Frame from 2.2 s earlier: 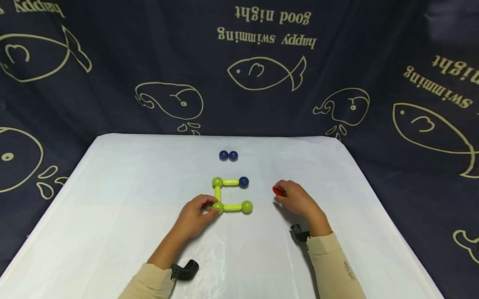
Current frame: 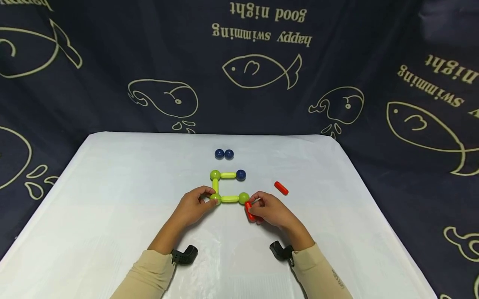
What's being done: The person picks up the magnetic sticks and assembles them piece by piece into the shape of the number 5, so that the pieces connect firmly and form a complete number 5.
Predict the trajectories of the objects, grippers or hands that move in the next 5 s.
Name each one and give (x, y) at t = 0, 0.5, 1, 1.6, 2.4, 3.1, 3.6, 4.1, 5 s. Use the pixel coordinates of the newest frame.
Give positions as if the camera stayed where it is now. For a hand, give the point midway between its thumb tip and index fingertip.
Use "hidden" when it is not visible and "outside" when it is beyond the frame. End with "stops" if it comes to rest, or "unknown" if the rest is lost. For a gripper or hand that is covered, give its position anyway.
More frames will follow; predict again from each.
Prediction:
dark blue magnetic ball: (229, 154) (229, 154) (229, 154) (229, 154) (229, 154) (229, 154) (231, 154) (236, 154) (257, 189)
right hand: (250, 209) (249, 210) (247, 211) (251, 204) (242, 163) (230, 151) (230, 154) (234, 154) (257, 190)

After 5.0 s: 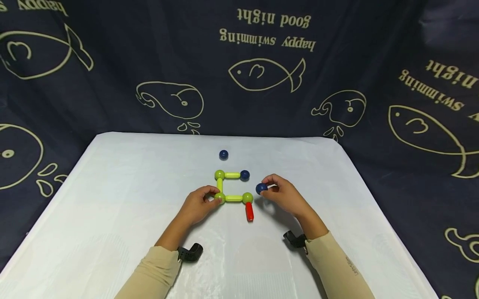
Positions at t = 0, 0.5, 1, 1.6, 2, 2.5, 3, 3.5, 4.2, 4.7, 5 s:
dark blue magnetic ball: (261, 189) (258, 208) (255, 225) stops
right hand: (261, 190) (260, 211) (256, 229) (254, 230) (254, 228) (254, 228) (255, 225) (281, 194) (286, 188) (284, 191) (278, 193)

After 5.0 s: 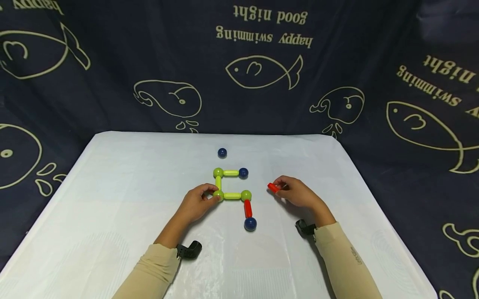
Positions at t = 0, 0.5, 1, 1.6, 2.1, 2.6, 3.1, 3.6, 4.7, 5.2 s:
red magnetic stick: (275, 189) (259, 194) (245, 208) (237, 217) (238, 219) (238, 220) (238, 220) (235, 222) stops
right hand: (276, 191) (261, 198) (246, 211) (238, 220) (239, 222) (245, 217) (250, 226) (248, 227) stops

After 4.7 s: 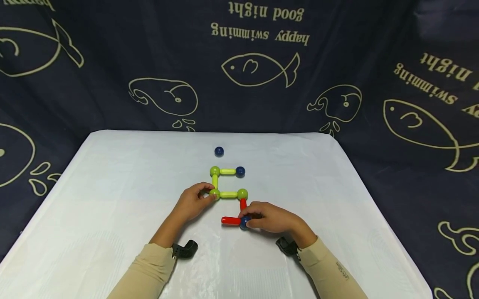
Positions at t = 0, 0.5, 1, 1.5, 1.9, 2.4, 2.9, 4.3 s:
dark blue magnetic ball: (219, 151) (219, 151) (219, 151) (219, 151) (219, 151) (218, 151) (211, 168) (212, 223)
left hand: (215, 194) (215, 194) (215, 194) (209, 176) (220, 154) (221, 151) (213, 168) (213, 224)

